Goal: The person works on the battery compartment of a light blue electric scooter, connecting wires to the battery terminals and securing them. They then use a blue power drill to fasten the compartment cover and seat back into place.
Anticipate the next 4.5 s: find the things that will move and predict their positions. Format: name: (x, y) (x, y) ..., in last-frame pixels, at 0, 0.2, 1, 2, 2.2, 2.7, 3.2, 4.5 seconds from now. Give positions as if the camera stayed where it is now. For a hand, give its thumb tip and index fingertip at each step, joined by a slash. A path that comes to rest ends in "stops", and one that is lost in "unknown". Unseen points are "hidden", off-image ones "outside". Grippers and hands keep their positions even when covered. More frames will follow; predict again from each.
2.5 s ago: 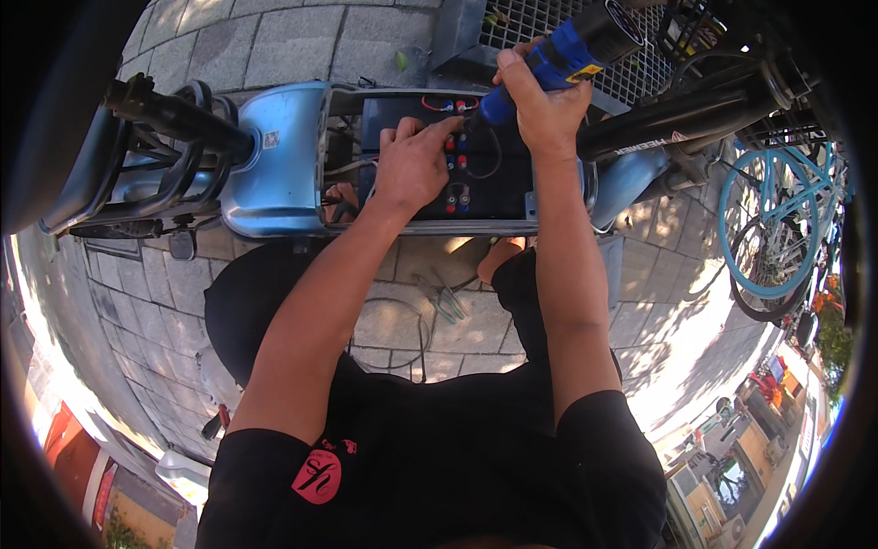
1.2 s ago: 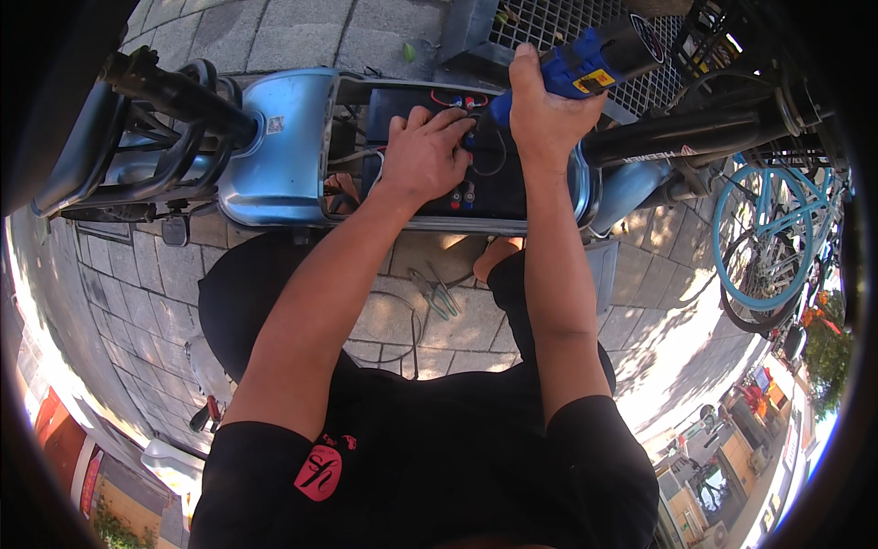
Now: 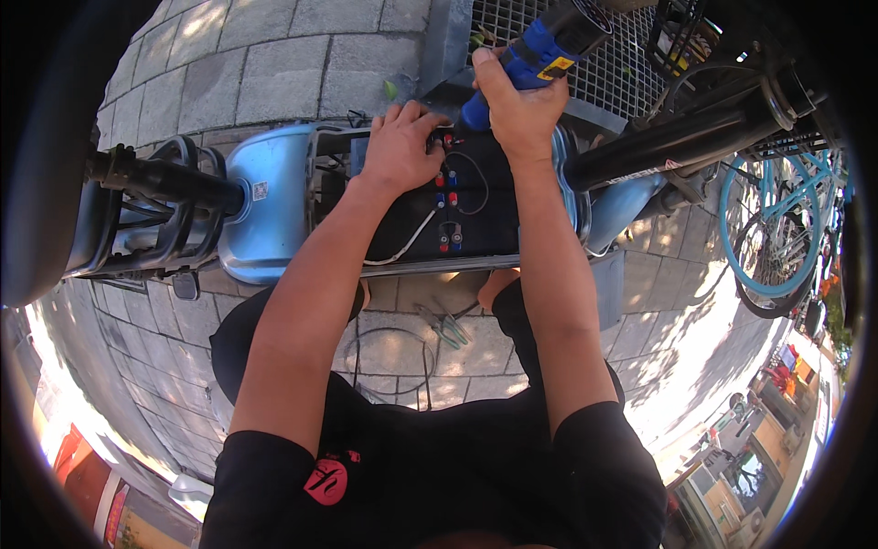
blue cordless power drill: (538, 58) (544, 64) (525, 52) (510, 46) (514, 52) (498, 65) (513, 76) (498, 51)
left hand: (435, 145)/(440, 127) (430, 149)/(428, 136) (431, 152)/(415, 152) (427, 151)/(417, 149) stops
right hand: (484, 52)/(498, 53) (489, 52)/(502, 55) (466, 52)/(500, 45) (457, 48)/(472, 43) (460, 54)/(473, 48) (429, 90)/(452, 72) (455, 80)/(474, 70) (437, 63)/(457, 58)

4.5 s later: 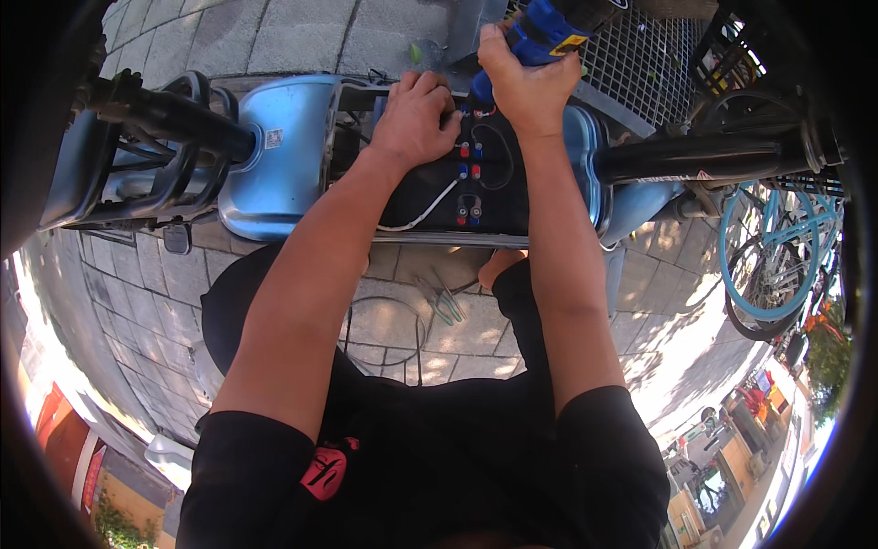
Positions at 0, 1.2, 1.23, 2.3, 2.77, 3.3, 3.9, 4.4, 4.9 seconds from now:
blue cordless power drill: (546, 30) (654, 47) (690, 77) (711, 332) (750, 311) hidden hidden hidden hidden
left hand: (454, 118)/(445, 112) (451, 113)/(450, 104) (450, 112)/(450, 103) (442, 135)/(441, 100) (376, 146)/(369, 106) (302, 153)/(295, 130) (283, 175)/(276, 139) (402, 258)/(401, 212) (318, 262)/(324, 246)
right hand: (481, 31)/(503, 29) (562, 53)/(587, 16) (591, 72)/(617, 29) (688, 322)/(692, 295) (724, 299)/(733, 287) (500, 295)/(503, 292) (466, 319)/(467, 321) (827, 297)/(830, 266) unknown

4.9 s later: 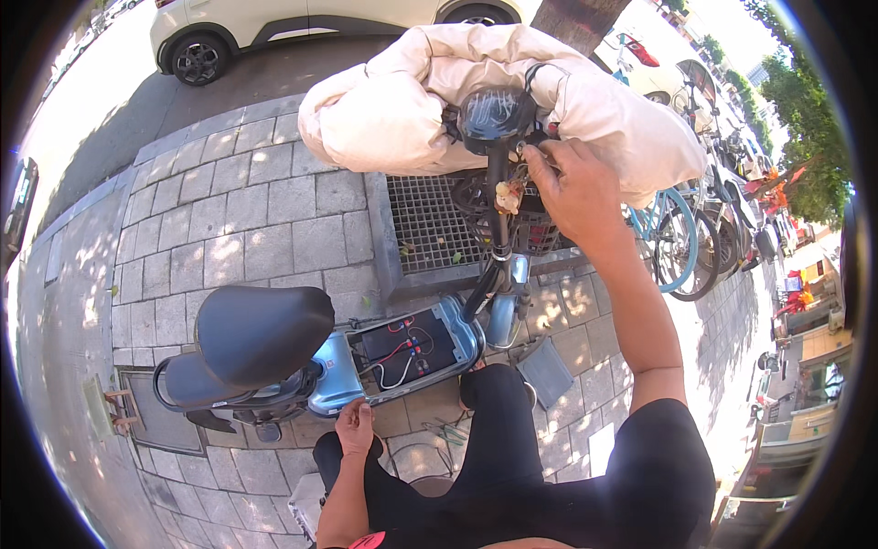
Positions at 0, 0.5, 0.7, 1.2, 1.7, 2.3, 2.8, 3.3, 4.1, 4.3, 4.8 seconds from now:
bunch of keys with a charm: (512, 185) (501, 194) (515, 186) (456, 118) stops
left hand: (365, 406)/(365, 401) (323, 448)/(324, 444) (328, 405)/(327, 397) (309, 322)/(296, 313) (458, 249)/(448, 250) (527, 151)/(522, 185) (515, 122)/(511, 154) (306, 355)/(261, 351) unknown
right hand: (532, 160)/(548, 146) (516, 180)/(530, 187) (520, 187)/(532, 183) (677, 165)/(688, 160) (655, 190)/(656, 159) (635, 161)/(645, 149) (623, 149)/(642, 146) (642, 160)/(658, 149) (603, 95)/(616, 81) (602, 87)/(614, 74) (609, 105)/(631, 82)

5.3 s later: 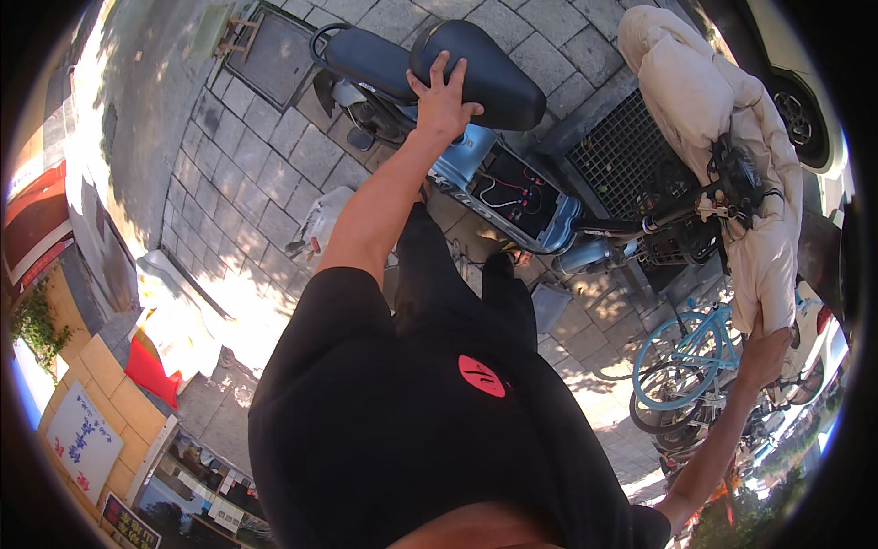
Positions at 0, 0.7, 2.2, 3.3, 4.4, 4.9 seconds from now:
bunch of keys with a charm: (708, 203) (708, 203) (708, 203) (695, 259) hidden hidden
left hand: (480, 109)/(464, 62) (489, 110)/(479, 62) (437, 120)/(428, 74) (458, 121)/(442, 72) (469, 178)/(475, 174) (470, 167)/(479, 160)
right hand: (763, 309)/(779, 332) (747, 324)/(763, 334) (693, 347)/(709, 358) (693, 260)/(708, 255) (478, 232)/(482, 230) (472, 243)/(478, 241)

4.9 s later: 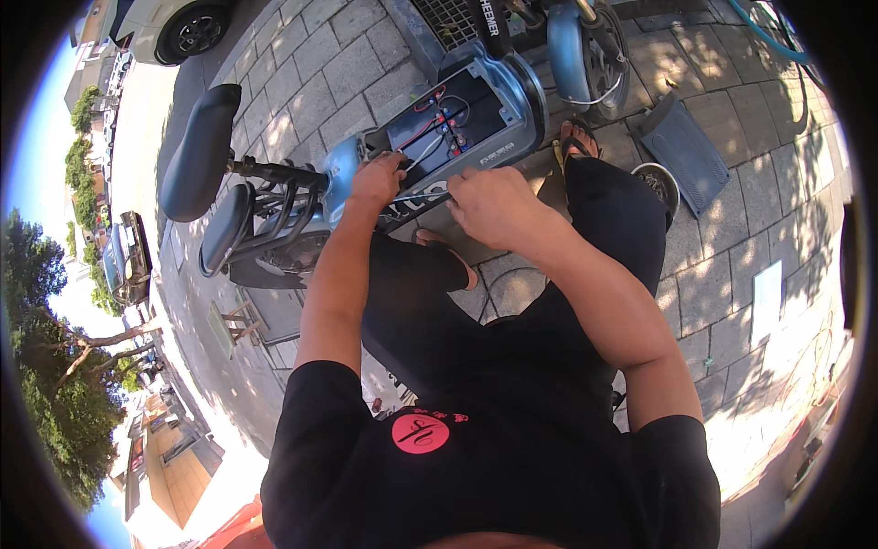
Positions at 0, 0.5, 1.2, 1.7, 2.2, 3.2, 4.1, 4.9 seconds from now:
dark grey battery compartment cover: (683, 151) (683, 151) (683, 151) (683, 151) (696, 158) (550, 274) (416, 89) (443, 113)
left hand: (402, 176)/(401, 161) (451, 130)/(427, 110) (445, 134)/(429, 115) (436, 136)/(422, 119) (438, 139)/(423, 120) (395, 103)/(461, 86) (298, 159)/(311, 153) (288, 152)/(301, 147)
right hand: (454, 211)/(463, 199) (459, 227)/(466, 215) (441, 220)/(441, 201) (649, 135)/(658, 128) (653, 119)/(659, 127) (528, 279)/(559, 244) (482, 49)/(495, 70) (504, 63)/(510, 76)

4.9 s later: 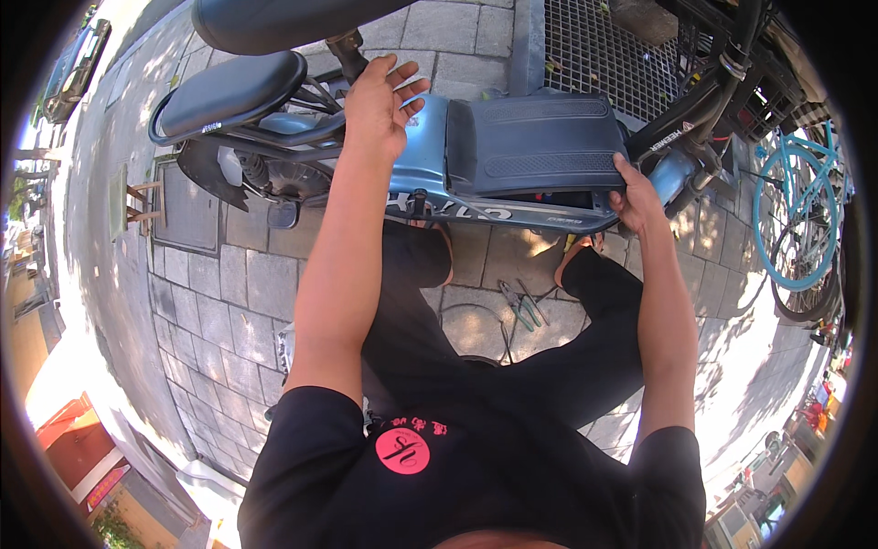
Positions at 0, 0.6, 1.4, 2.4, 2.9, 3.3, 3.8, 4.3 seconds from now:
left hand: (391, 58)/(395, 61) (468, 91)/(457, 85) (561, 193)/(570, 162) (550, 198)/(558, 171) (558, 195)/(562, 166) (542, 188)/(546, 159) (539, 159)/(524, 145) (547, 161)/(524, 150)
right hand: (618, 152)/(611, 164) (590, 173)/(611, 194) (633, 159)/(638, 168) (686, 199)/(679, 201) (669, 419)/(660, 417) (581, 393)/(570, 395) (552, 354)/(546, 357) (596, 317)/(594, 317)

